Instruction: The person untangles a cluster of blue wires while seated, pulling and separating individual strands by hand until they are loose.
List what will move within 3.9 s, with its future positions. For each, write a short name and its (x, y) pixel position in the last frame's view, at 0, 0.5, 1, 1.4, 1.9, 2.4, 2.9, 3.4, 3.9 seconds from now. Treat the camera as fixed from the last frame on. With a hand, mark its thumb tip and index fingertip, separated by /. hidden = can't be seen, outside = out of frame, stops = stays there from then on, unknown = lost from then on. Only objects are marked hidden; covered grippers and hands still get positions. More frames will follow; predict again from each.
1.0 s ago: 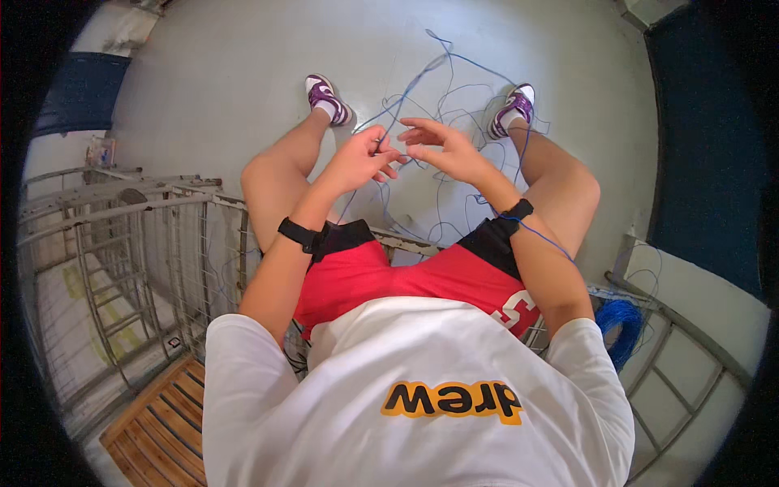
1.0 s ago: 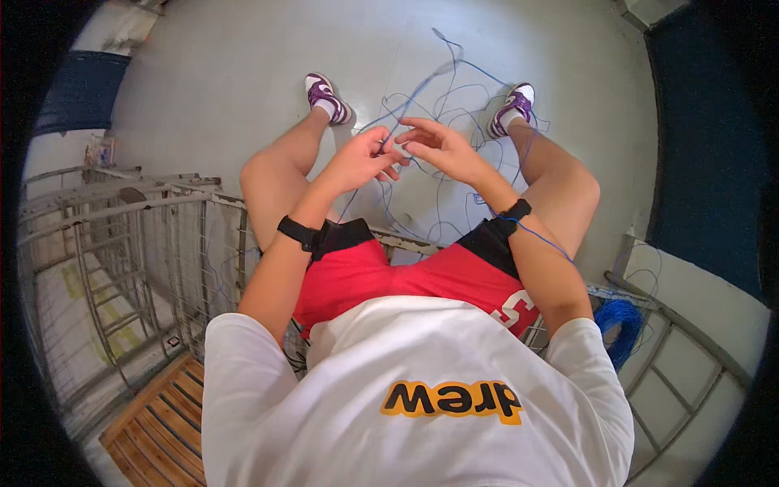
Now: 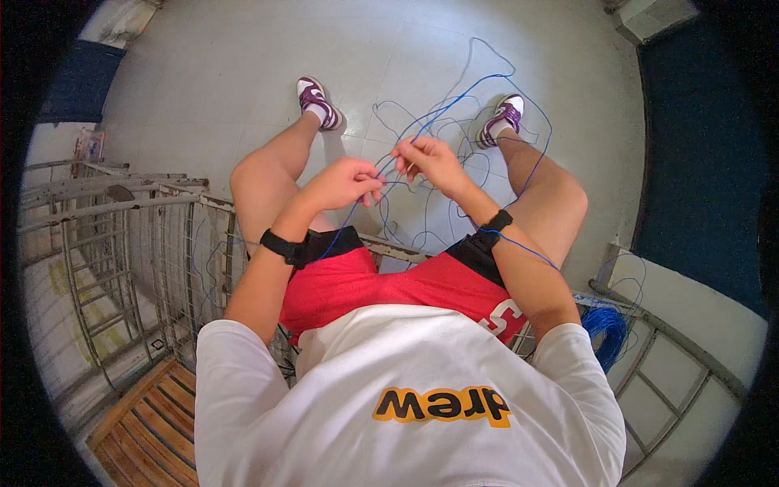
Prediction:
tangled blue wires: (420, 134) (422, 132) (413, 147) (413, 147) (411, 144) (422, 142) (408, 154) (401, 149) (404, 143)
left hand: (379, 183)/(381, 186) (379, 181)/(379, 182) (362, 173)/(361, 172) (358, 169)/(358, 164) (360, 167)/(365, 159) (332, 183)/(340, 174) (349, 188)/(351, 189) (352, 190)/(346, 193) (337, 190)/(333, 191)
right hand: (401, 145)/(393, 155) (398, 148)/(390, 156) (429, 122)/(418, 130) (428, 123)/(418, 133) (427, 127)/(409, 130) (475, 104)/(457, 113) (454, 112)/(436, 123) (442, 125)/(419, 120) (511, 101)/(494, 110)

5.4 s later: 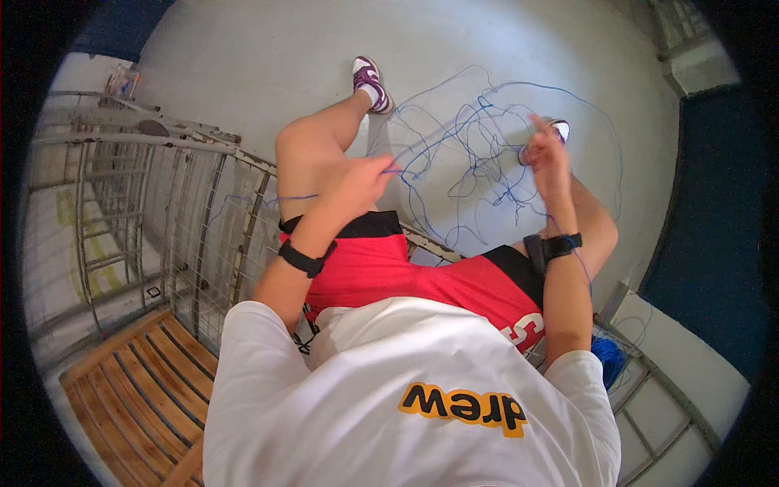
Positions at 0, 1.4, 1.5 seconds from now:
tangled blue wires: (469, 140) (459, 156) (462, 156)
right hand: (550, 131)/(536, 119) (499, 139)/(482, 133) (495, 139)/(479, 130)

